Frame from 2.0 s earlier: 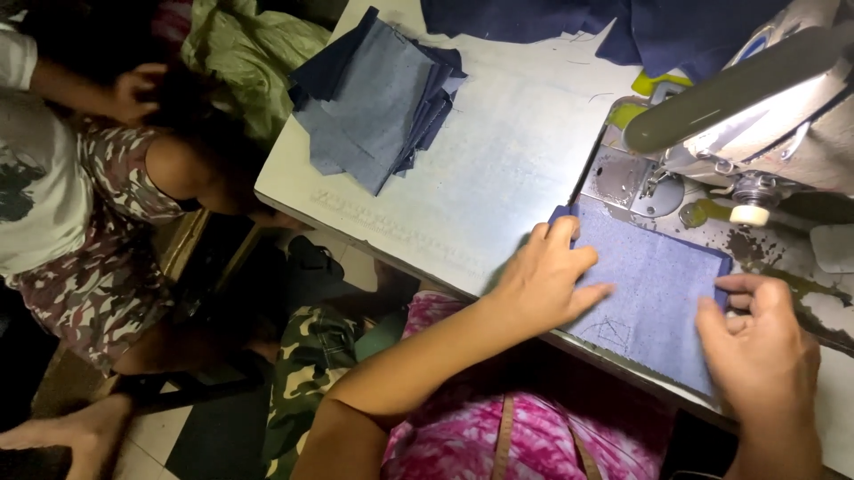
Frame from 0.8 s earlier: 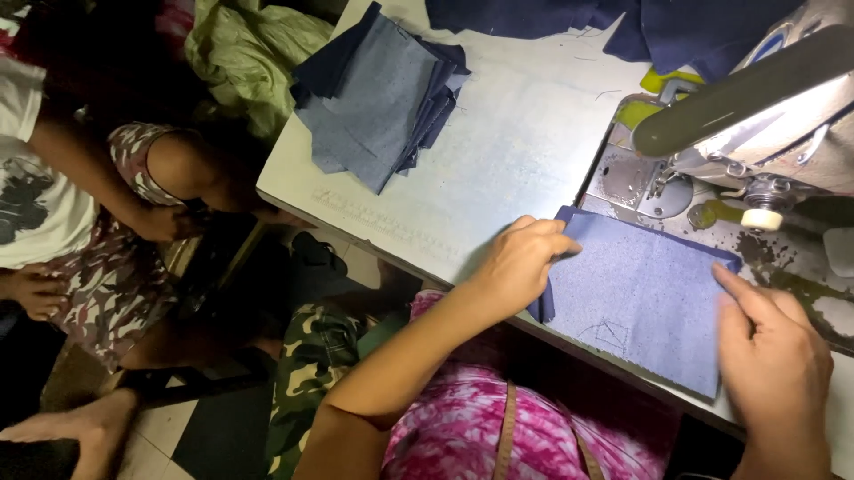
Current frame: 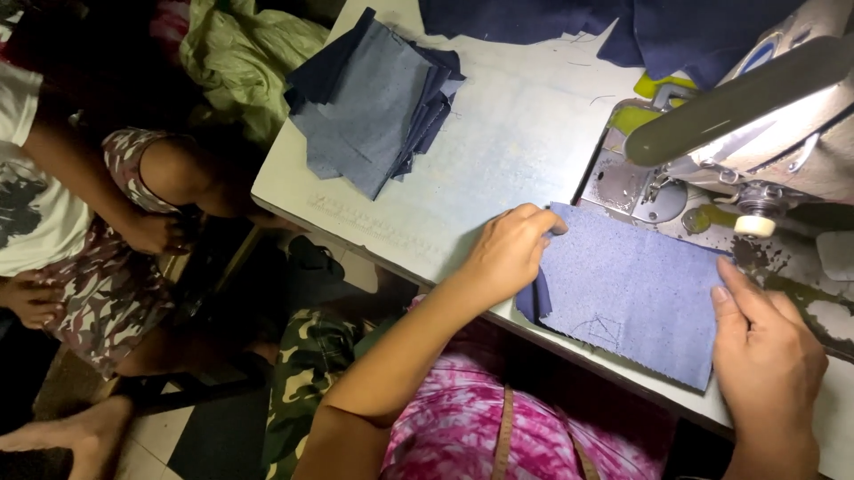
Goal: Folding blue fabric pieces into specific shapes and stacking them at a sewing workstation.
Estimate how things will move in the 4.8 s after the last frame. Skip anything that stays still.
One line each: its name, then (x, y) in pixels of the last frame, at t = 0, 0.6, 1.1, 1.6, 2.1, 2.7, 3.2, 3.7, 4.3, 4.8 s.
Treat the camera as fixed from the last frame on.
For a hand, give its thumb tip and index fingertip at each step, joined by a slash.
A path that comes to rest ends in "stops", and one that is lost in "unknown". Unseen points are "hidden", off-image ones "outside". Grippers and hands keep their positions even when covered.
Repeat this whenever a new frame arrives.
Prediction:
light blue fabric piece with stitched mark: (630, 293) (638, 292) (641, 292) (640, 304) (631, 305) (603, 285) (572, 277) (586, 273) (582, 259) (586, 256)
dark navy fabric piece: (528, 301) (532, 297) (531, 303) (531, 320) (525, 318) (497, 286) (473, 281) (477, 239) (490, 240) (491, 239)
left hand: (543, 239)/(561, 230) (524, 236)/(558, 228) (569, 233)/(568, 221) (546, 249)/(520, 259) (537, 254)/(534, 255) (523, 224)/(519, 211) (493, 215)/(489, 190) (556, 233)/(578, 244) (619, 299)/(640, 259) (621, 300)/(650, 264)
right hand: (721, 294)/(726, 263) (719, 266)/(737, 260) (741, 266)/(782, 237) (743, 265)/(777, 236) (740, 275)/(775, 240) (709, 262)/(724, 250) (670, 257)/(695, 234) (647, 250)/(672, 232) (677, 258)/(693, 233) (623, 325)/(646, 297)

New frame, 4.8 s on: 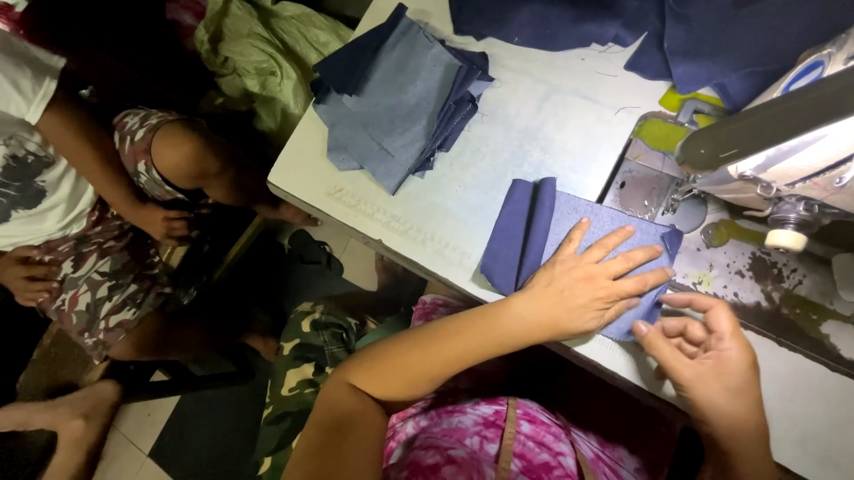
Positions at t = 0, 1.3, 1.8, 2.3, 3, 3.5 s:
light blue fabric piece with stitched mark: (603, 260) (615, 283) (619, 285) (620, 286) (613, 265) (605, 260)
dark navy fabric piece: (508, 237) (519, 227) (523, 223) (525, 224) (514, 224) (505, 216)
left hand: (635, 305)/(667, 270) (662, 253)/(672, 224) (675, 244)/(683, 221) (678, 240)/(669, 221) (642, 287)/(667, 245) (633, 283)/(658, 242)
right hand: (639, 329)/(662, 303) (646, 329)/(662, 303) (652, 326)/(659, 302) (649, 328)/(660, 302) (678, 301)/(671, 271) (668, 244)/(674, 227)

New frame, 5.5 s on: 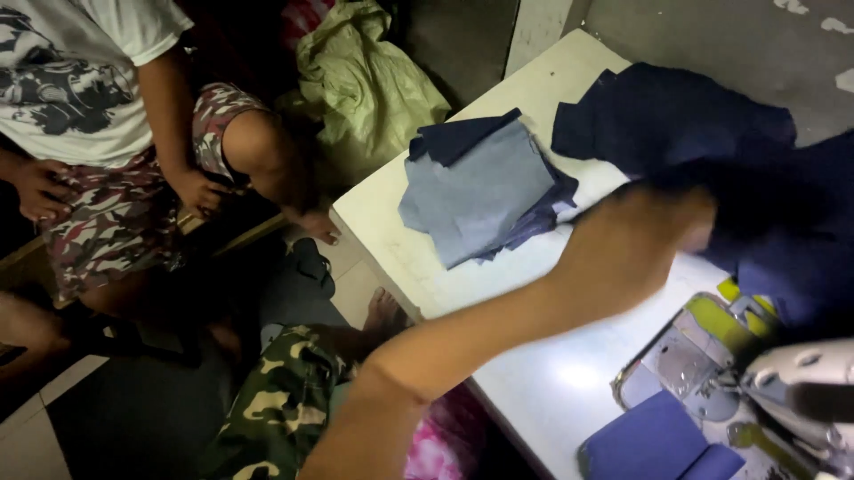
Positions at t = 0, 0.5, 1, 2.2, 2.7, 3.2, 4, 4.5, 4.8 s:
light blue fabric piece with stitched mark: hidden hidden outside (635, 460) (633, 452) (641, 455) stops
dark navy fabric piece: (643, 440) (627, 470) (648, 477) outside outside outside stops
left hand: (664, 238)/(694, 236) outside/(661, 431) outside (585, 370)/(601, 349) (590, 365)/(585, 342) (592, 368)/(586, 342) (591, 367)/(588, 338) (585, 360)/(588, 365) (596, 356)/(595, 333)

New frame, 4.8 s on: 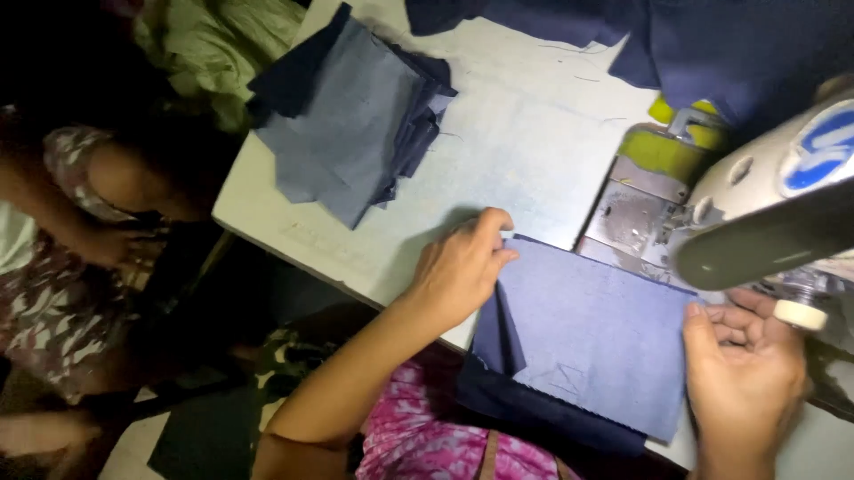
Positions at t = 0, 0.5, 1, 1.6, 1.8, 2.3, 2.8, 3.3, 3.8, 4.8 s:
light blue fabric piece with stitched mark: (596, 336) (600, 329) (600, 336) (598, 336) (598, 332) (603, 328) (593, 329) (607, 344) (618, 353) (617, 348)
dark navy fabric piece: (544, 413) (515, 405) (528, 414) (545, 406) (545, 405) (515, 403) (493, 401) (544, 416) (556, 449) (557, 444)
left hand: (513, 256)/(505, 232) (503, 251)/(496, 226) (511, 242)/(516, 234) (511, 239)/(513, 236) (514, 243)/(509, 227) (505, 244)/(502, 244) (503, 268)/(497, 242) (629, 359)/(668, 346) (622, 360)/(687, 365) (626, 356)/(687, 363)
right hand: (699, 305)/(736, 296) (693, 307)/(722, 286) (695, 316)/(725, 296) (699, 308)/(731, 307) (698, 310)/(722, 313) (695, 312)/(703, 302) unknown

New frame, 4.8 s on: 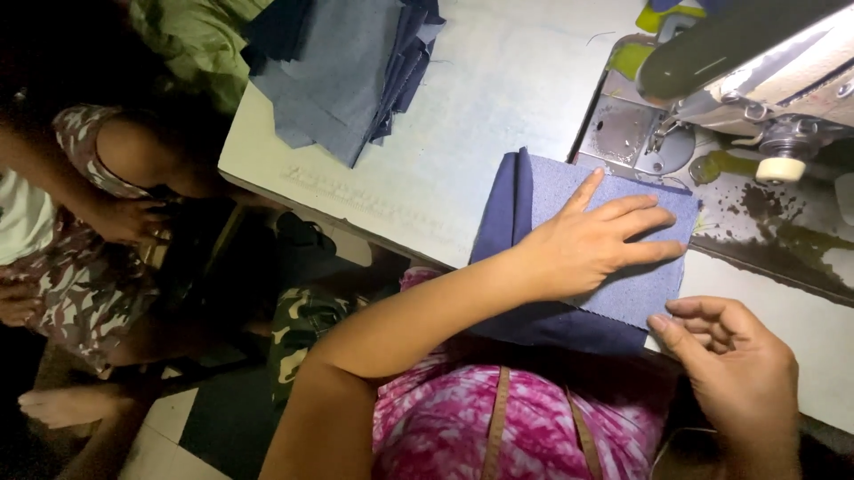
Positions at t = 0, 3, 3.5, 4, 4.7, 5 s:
light blue fabric piece with stitched mark: (611, 243) (580, 238) (570, 240) (570, 243) (584, 241) (588, 245)
dark navy fabric piece: (554, 325) (479, 329) (463, 335) (464, 344) (492, 340) (492, 340)
left hand: (619, 248)/(679, 245) (448, 243)/(465, 250) (448, 262)/(453, 253) (453, 247)/(465, 231) (503, 184)/(495, 162) (485, 196)/(499, 192)
right hand: (657, 321)/(673, 307) (654, 247)/(653, 259) (643, 255)/(631, 255) (647, 267)/(678, 220) (646, 269)/(682, 213) (648, 268)/(684, 213)

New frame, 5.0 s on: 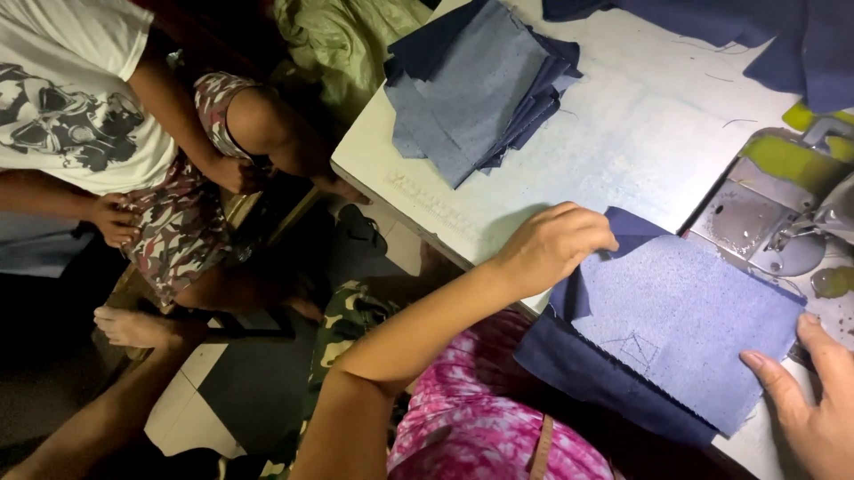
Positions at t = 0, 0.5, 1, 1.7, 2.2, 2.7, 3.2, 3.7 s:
white tailor's chalk: hidden hidden hidden hidden hidden outside (843, 314) (825, 363)
left hand: (592, 247)/(611, 247) (602, 224)/(598, 215) (607, 231)/(612, 227) (742, 394)/(791, 338) (757, 391)/(801, 333) (756, 385)/(803, 328) (758, 385)/(799, 328) (746, 377)/(771, 314)

